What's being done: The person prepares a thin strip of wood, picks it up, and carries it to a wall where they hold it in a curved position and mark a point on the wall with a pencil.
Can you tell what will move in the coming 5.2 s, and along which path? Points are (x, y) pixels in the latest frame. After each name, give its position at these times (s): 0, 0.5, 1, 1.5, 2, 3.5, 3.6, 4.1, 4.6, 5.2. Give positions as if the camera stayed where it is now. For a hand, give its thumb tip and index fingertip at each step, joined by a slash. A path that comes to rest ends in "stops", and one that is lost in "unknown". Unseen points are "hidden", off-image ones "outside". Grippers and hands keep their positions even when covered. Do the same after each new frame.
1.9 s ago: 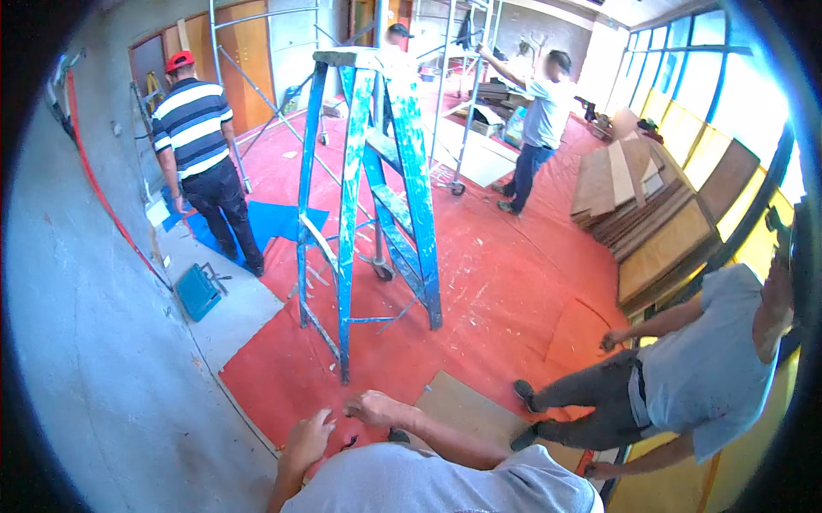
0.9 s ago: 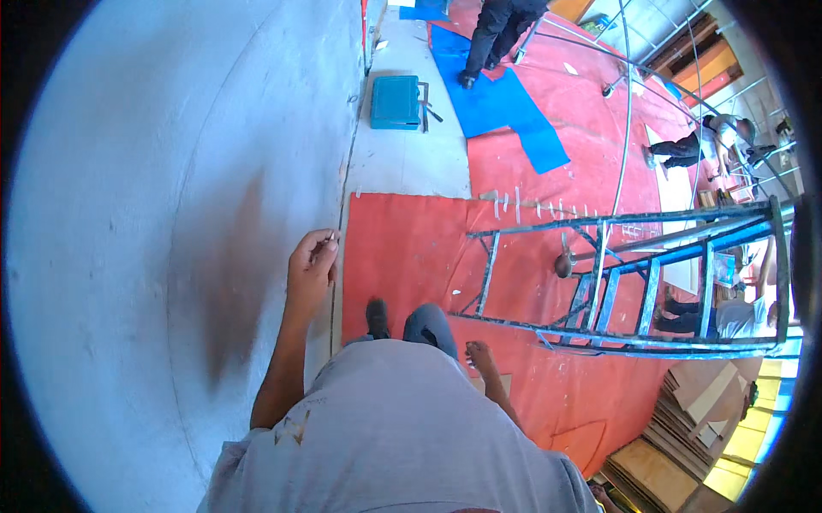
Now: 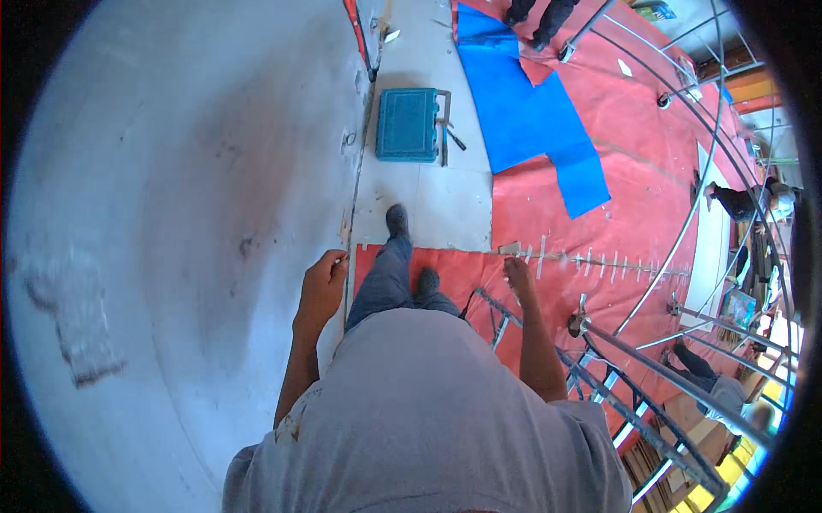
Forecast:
teal toolbox lid: (406, 124) (406, 124) (406, 124) (407, 120) (384, 103) (363, 106) stops
black-handled chisel: (456, 139) (456, 139) (456, 139) (456, 139) (452, 137) (472, 143) (472, 142) (459, 142) (448, 143) (461, 162)
yellow pencil: hidden hidden hidden (415, 147) hidden hidden hidden hidden (426, 137) (470, 149)
left hand: (346, 261)/(344, 257) (419, 227)/(413, 228) (427, 188)/(421, 187) (430, 163)/(430, 158) (377, 137)/(373, 134) (355, 124)/(352, 123) (357, 121)/(353, 121) (351, 120)/(346, 120) (437, 125)/(441, 123) (470, 150)/(476, 152)
right hand: (506, 262)/(502, 262) (458, 261)/(460, 262) (467, 231)/(468, 236) (470, 161)/(470, 162) (454, 150)/(456, 143) (477, 135)/(475, 136) (478, 135)/(475, 137) (464, 134)/(463, 138) (457, 137)/(457, 137) (470, 156)/(478, 146)

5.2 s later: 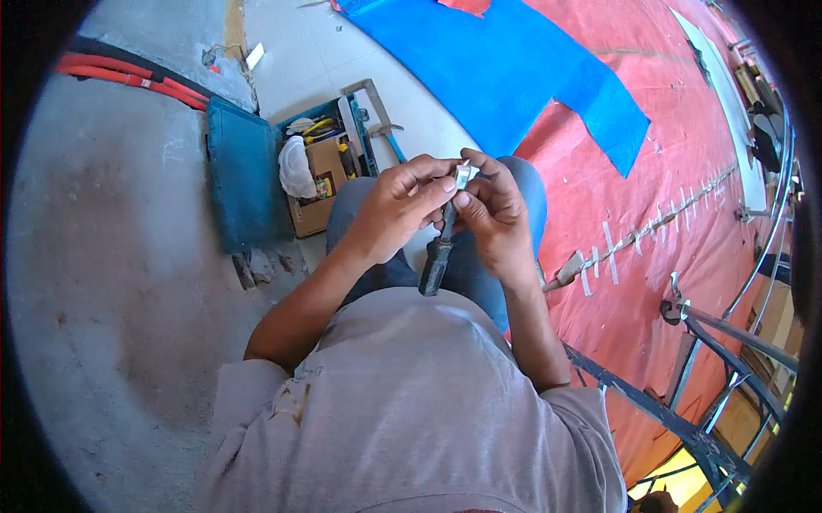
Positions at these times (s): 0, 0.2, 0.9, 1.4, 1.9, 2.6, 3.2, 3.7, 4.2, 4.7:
yellow pencil: (450, 176) (448, 182) (444, 185) (436, 190) (441, 183) (446, 179) (445, 182) (446, 188) (444, 179) (445, 181)
left hand: (449, 181)/(466, 175) (451, 187)/(462, 179) (445, 196)/(456, 190) (439, 196)/(444, 202) (444, 191)/(449, 192) (448, 186)/(453, 191) (446, 187)/(452, 192) (445, 193)/(445, 204) (444, 188)/(444, 191) (445, 185)/(445, 194)
right hand: (458, 194)/(464, 158) (452, 199)/(459, 161) (449, 205)/(449, 172) (442, 206)/(441, 179) (444, 204)/(447, 172) (448, 205)/(450, 170) (449, 207)/(450, 171) (449, 211)/(447, 182) (445, 208)/(449, 169) (445, 207)/(448, 175)

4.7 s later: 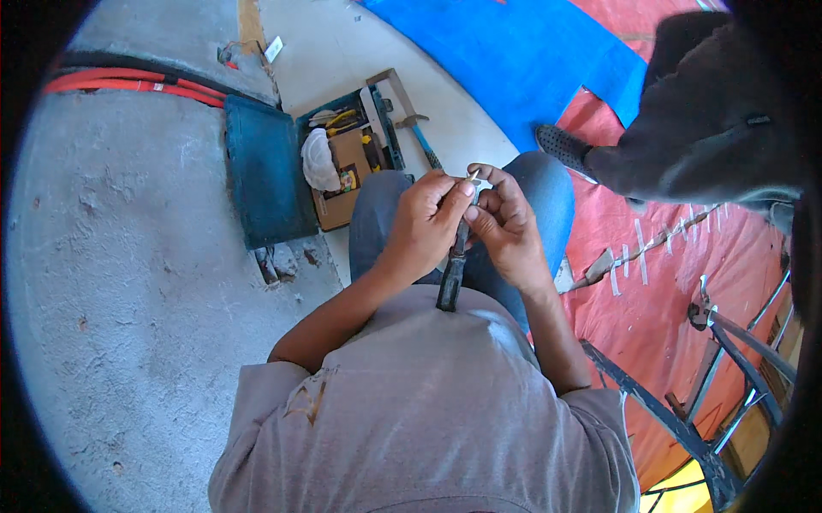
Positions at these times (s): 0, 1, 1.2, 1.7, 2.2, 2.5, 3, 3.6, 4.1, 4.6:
left hand: (469, 185)/(469, 193) (465, 192)/(464, 207) (467, 188)/(464, 201) (462, 188)/(457, 202) (472, 181)/(469, 192) (469, 185)/(465, 202) (467, 183)/(461, 197) (465, 195)/(460, 209) (468, 182)/(465, 195) (471, 179)/(466, 194)

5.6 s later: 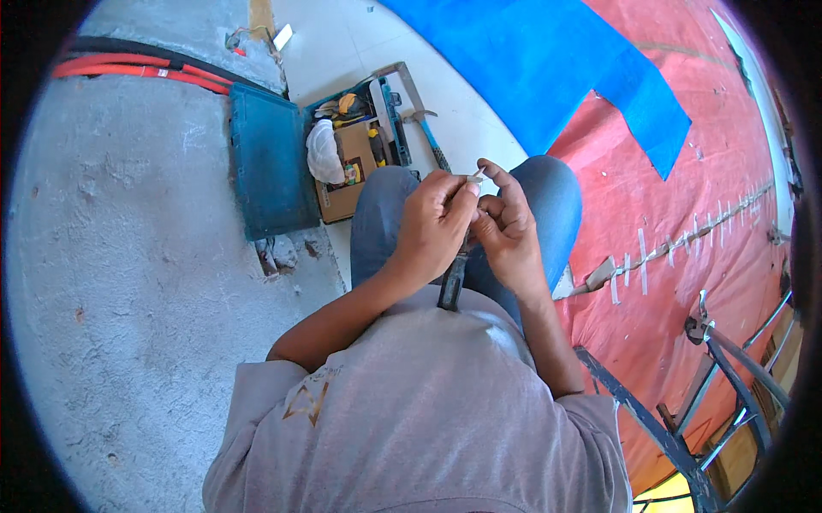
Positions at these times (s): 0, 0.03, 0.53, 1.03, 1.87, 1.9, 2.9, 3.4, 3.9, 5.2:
black-handled chisel: (460, 254) (460, 254) (460, 251) (461, 252) (458, 254) (458, 254) (460, 251) (460, 240) stops
yellow pencil: (477, 176) (477, 176) (477, 177) (477, 178) (474, 175) (474, 175) (474, 173) (461, 164) (447, 155) (474, 172)
left hand: (473, 189)/(473, 192) (473, 188)/(472, 194) (472, 192)/(468, 200) (475, 186)/(476, 193) (473, 184)/(472, 194) (472, 184)/(472, 193) (473, 183)/(474, 185) (466, 194)/(465, 204) (451, 162)/(460, 154) (473, 182)/(484, 181)

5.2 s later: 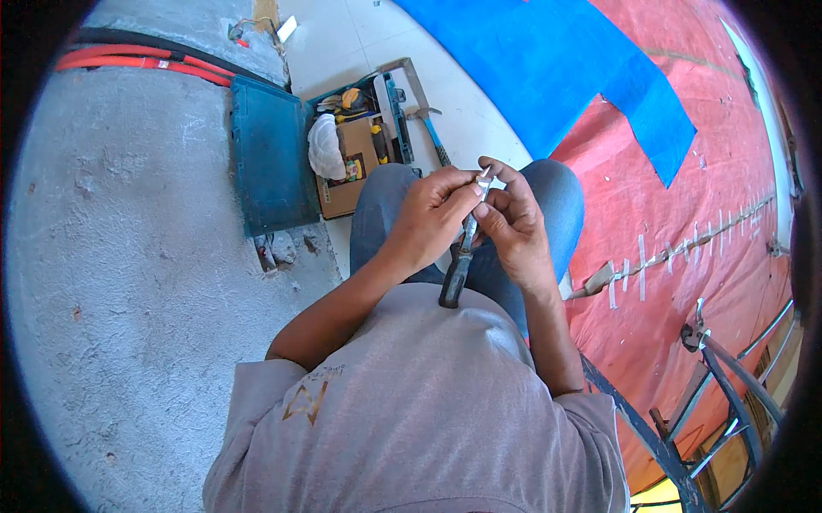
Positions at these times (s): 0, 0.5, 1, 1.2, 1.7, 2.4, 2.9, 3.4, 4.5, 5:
left hand: (478, 188)/(489, 187) (475, 193)/(476, 198) (475, 190)/(479, 193) (477, 189)/(479, 191) (477, 187)/(477, 189) (479, 195)/(475, 199) (475, 190)/(476, 192) (471, 191)/(465, 201) (478, 188)/(476, 198) (476, 188)/(472, 198)

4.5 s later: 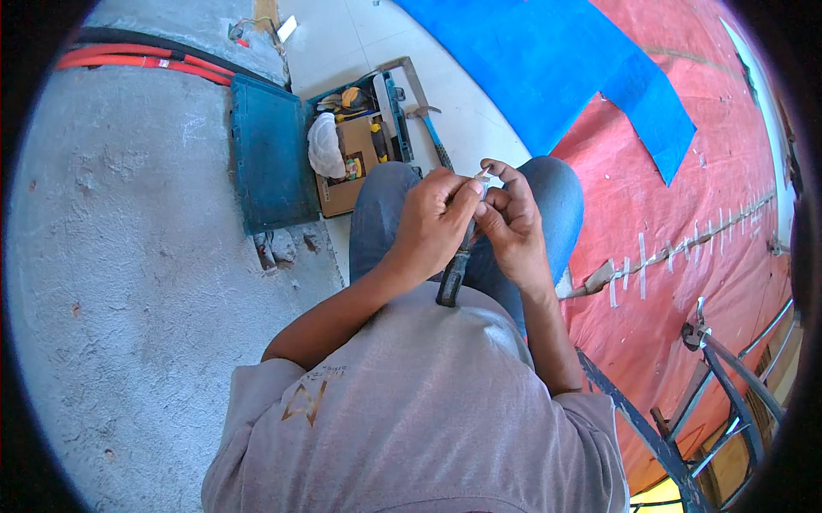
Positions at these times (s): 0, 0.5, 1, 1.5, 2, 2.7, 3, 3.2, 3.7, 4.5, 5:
teal toolbox lid: (274, 155) (274, 155) (274, 155) (274, 155) (274, 155) (274, 155) (274, 155) (278, 149) (320, 122) (341, 144) (341, 144)
black-handled chisel: (464, 245) (462, 246) (463, 243) (463, 242) (468, 234) (418, 125) (387, 157) (394, 166) (396, 161) hidden hidden
yellow pencil: (480, 176) (478, 174) (478, 181) (478, 173) (453, 178) (229, 205) (240, 211) (262, 198) (317, 183) hidden hidden
left hand: (476, 185)/(474, 195) (474, 185)/(470, 195) (475, 184)/(462, 205) (475, 181)/(471, 192) (462, 181)/(456, 181) (241, 203)/(216, 201) (242, 216)/(230, 206) (265, 203)/(253, 191) (335, 183)/(311, 173) (365, 197)/(356, 175) (370, 188)/(373, 174)
right hand: (478, 202)/(486, 166) (474, 202)/(482, 167) (477, 203)/(481, 170) (476, 199)/(483, 163) (487, 201)/(497, 166) (413, 112)/(410, 108) (383, 154)/(382, 149) (389, 157)/(392, 151) (417, 109)/(415, 106) (501, 31)/(511, 14) unknown

